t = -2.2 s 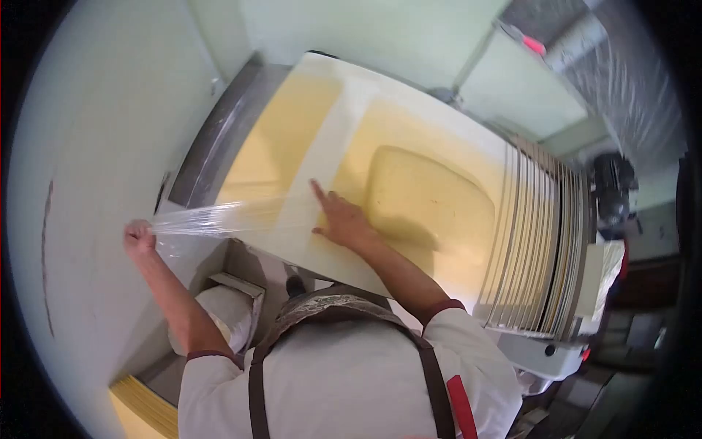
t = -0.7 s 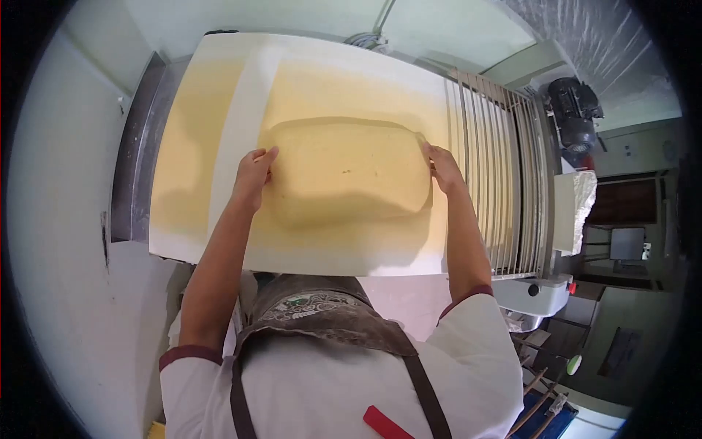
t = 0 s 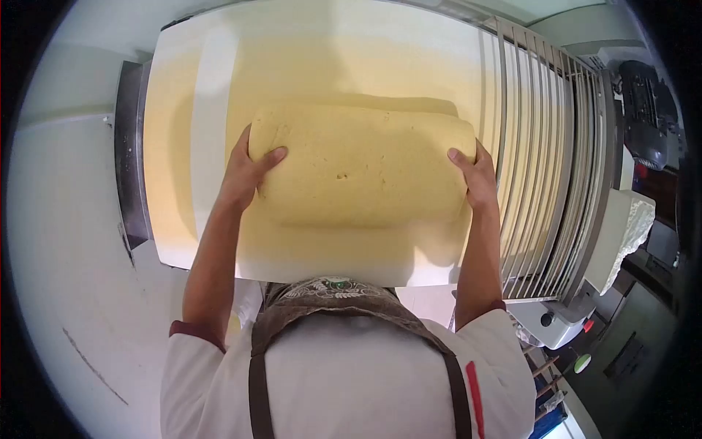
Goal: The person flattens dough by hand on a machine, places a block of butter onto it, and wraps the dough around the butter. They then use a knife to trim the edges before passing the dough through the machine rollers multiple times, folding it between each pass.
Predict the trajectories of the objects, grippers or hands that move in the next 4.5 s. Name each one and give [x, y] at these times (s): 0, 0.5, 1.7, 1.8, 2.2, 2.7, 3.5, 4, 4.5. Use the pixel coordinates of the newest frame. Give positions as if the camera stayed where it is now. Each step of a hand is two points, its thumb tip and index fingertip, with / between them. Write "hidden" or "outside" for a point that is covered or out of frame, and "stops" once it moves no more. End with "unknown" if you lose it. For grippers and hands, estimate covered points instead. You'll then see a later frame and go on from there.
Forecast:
pale yellow dough slab: [362, 167] [344, 169] [326, 160] [330, 163] [346, 152] [361, 166] [375, 165] [383, 163] [385, 168]
left hand: [285, 146]/[272, 121] [265, 185]/[264, 151] [301, 163]/[295, 112] [300, 166]/[294, 114] [367, 119]/[361, 75] [374, 181]/[364, 124] [435, 198]/[431, 144] unknown
right hand: [451, 151]/[456, 136] [433, 186]/[458, 162] [249, 182]/[257, 132] [247, 183]/[255, 133] [306, 138]/[318, 86] [310, 195]/[320, 145] [379, 190]/[397, 140] [438, 136]/[457, 94] [429, 196]/[458, 155]

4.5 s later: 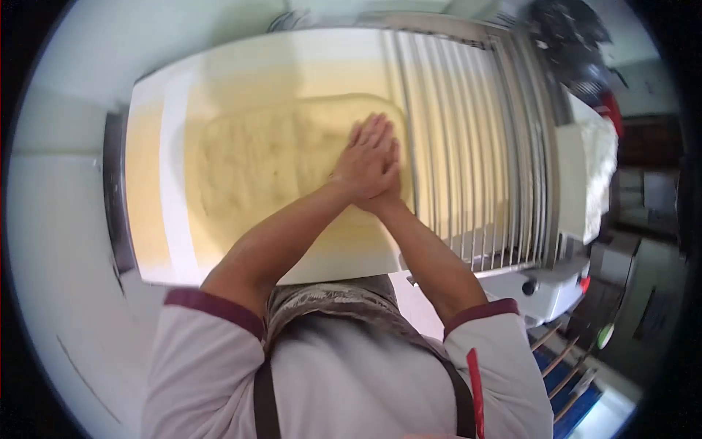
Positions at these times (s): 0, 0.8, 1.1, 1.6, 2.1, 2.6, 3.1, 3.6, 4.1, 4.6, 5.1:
pale yellow dough slab: [302, 162] [324, 154] stops
left hand: [395, 161]/[386, 123] [379, 138]/[380, 123] [412, 253]/[407, 234] [530, 312]/[524, 308] [537, 311]/[531, 307] [536, 317]/[529, 308] [537, 317]/[530, 309] [540, 318]/[531, 308] [533, 308]/[528, 305] [529, 309]/[520, 310] [510, 333]/[496, 337]
right hand: [340, 176]/[355, 132] [584, 249]/[578, 242] [585, 255]/[576, 250] [582, 248]/[573, 246] [584, 254]/[577, 257] [577, 306]/[584, 307] [560, 314]/[558, 314] [526, 319]/[515, 310] [528, 312]/[525, 298] [520, 307]/[519, 288] [538, 322]/[535, 314]

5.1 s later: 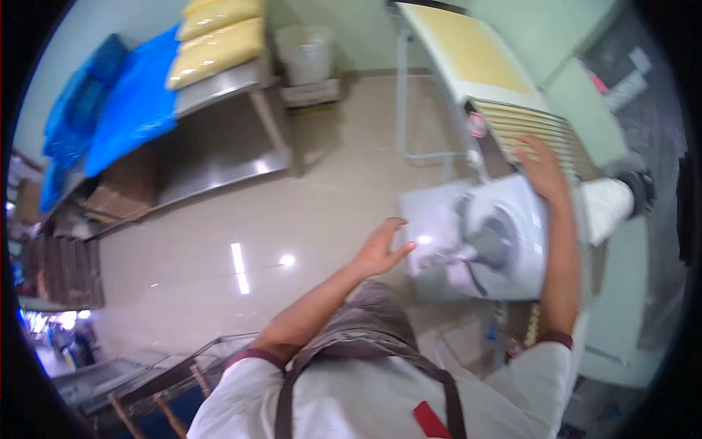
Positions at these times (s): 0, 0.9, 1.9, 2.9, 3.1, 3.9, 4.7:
pale yellow dough slab: [594, 304] [594, 304] [594, 304] [453, 52] [448, 57] [452, 44] [469, 88]
left hand: [412, 246]/[403, 221] [415, 41]/[417, 41] [461, 35]/[461, 28] [442, 10]/[439, 9] [439, 9]/[436, 9] [463, 17]/[464, 17] [510, 70]/[517, 75]
right hand: [518, 151]/[523, 140] [638, 223]/[650, 219] [566, 186]/[585, 204] [446, 11]/[446, 10] [449, 14]/[449, 13] [468, 24]/[472, 26] [481, 90]/[492, 97]

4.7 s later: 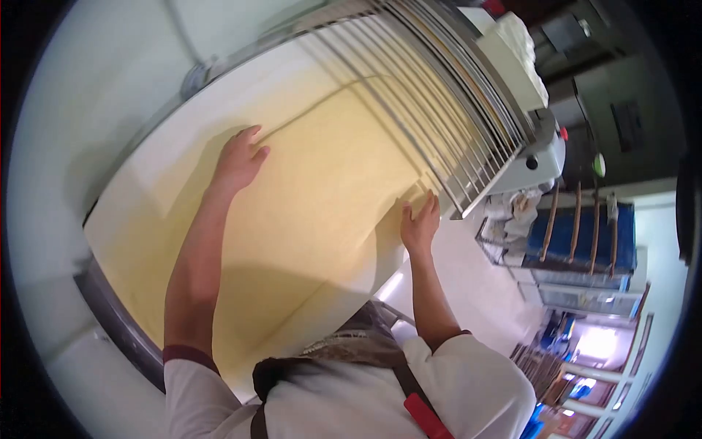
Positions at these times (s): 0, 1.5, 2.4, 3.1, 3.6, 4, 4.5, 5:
pale yellow dough slab: [302, 214] [281, 238] [239, 276] [322, 203] [305, 208] [295, 215] [293, 219] [273, 222]
left hand: [264, 148]/[257, 129] [249, 170]/[253, 162] [132, 218]/[137, 203] [351, 105]/[339, 91] [354, 99]/[348, 93] [355, 93]/[354, 85] [375, 110]/[371, 97] [411, 159]/[414, 152]
right hand: [404, 203]/[425, 186] [316, 278]/[323, 251] [294, 340]/[292, 327] [405, 186]/[417, 170] [413, 185]/[413, 168] [365, 121]/[381, 105] [402, 158]/[414, 145] [419, 177]/[427, 169]

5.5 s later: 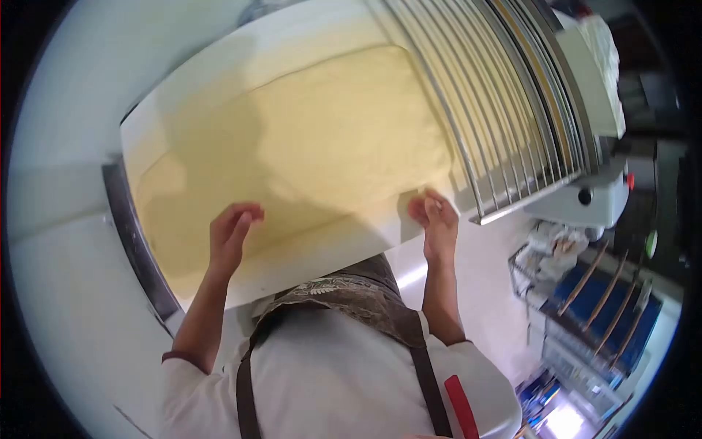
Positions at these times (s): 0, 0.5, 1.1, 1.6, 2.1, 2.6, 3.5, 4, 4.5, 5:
flat yellow butter block: hidden hidden outside outside outside outside [289, 260] [279, 165] [272, 176] [274, 179]
left hand: [248, 214]/[257, 209] [228, 275]/[237, 264] [253, 237]/[262, 233] outside outside outside [202, 297]/[211, 275] [196, 194]/[198, 185] [195, 193]/[195, 197] [194, 191]/[195, 194]
right hand: [427, 200]/[426, 194] [327, 240]/[320, 235] [178, 221]/[176, 215] [238, 414]/[234, 409] outside outside [355, 247]/[345, 206] [335, 118]/[338, 95] [311, 121]/[338, 96] [317, 133]/[335, 108]

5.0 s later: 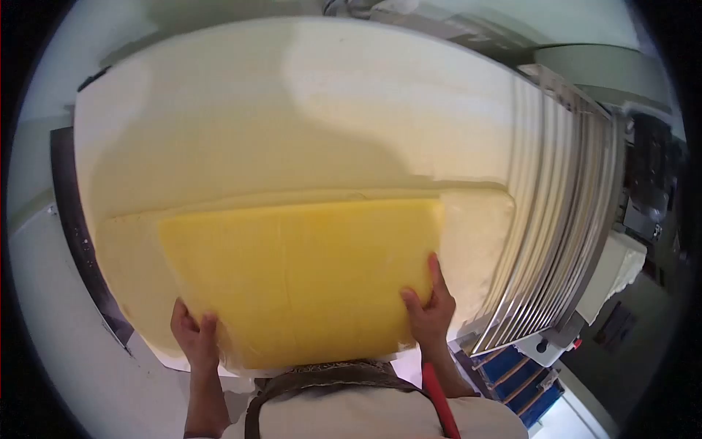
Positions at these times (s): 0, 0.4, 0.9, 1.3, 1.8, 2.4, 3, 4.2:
flat yellow butter block: [307, 280] [308, 274] [321, 263] [303, 264] stops
small thin knife: hidden hidden hidden hidden hidden hidden [177, 321] [386, 311]
left hand: [209, 312]/[198, 291] [213, 322]/[210, 305] [328, 338]/[325, 326] [431, 224]/[425, 179] [245, 310]/[210, 284] [166, 331]/[173, 328] [144, 321]/[150, 319] [126, 282]/[128, 272]
right hand: [404, 291]/[430, 257] [407, 300]/[436, 267] [433, 376]/[437, 374] [491, 279]/[497, 273] [491, 275]/[493, 275] [501, 358]/[492, 353] [203, 337]/[185, 320] [429, 325]/[407, 311]

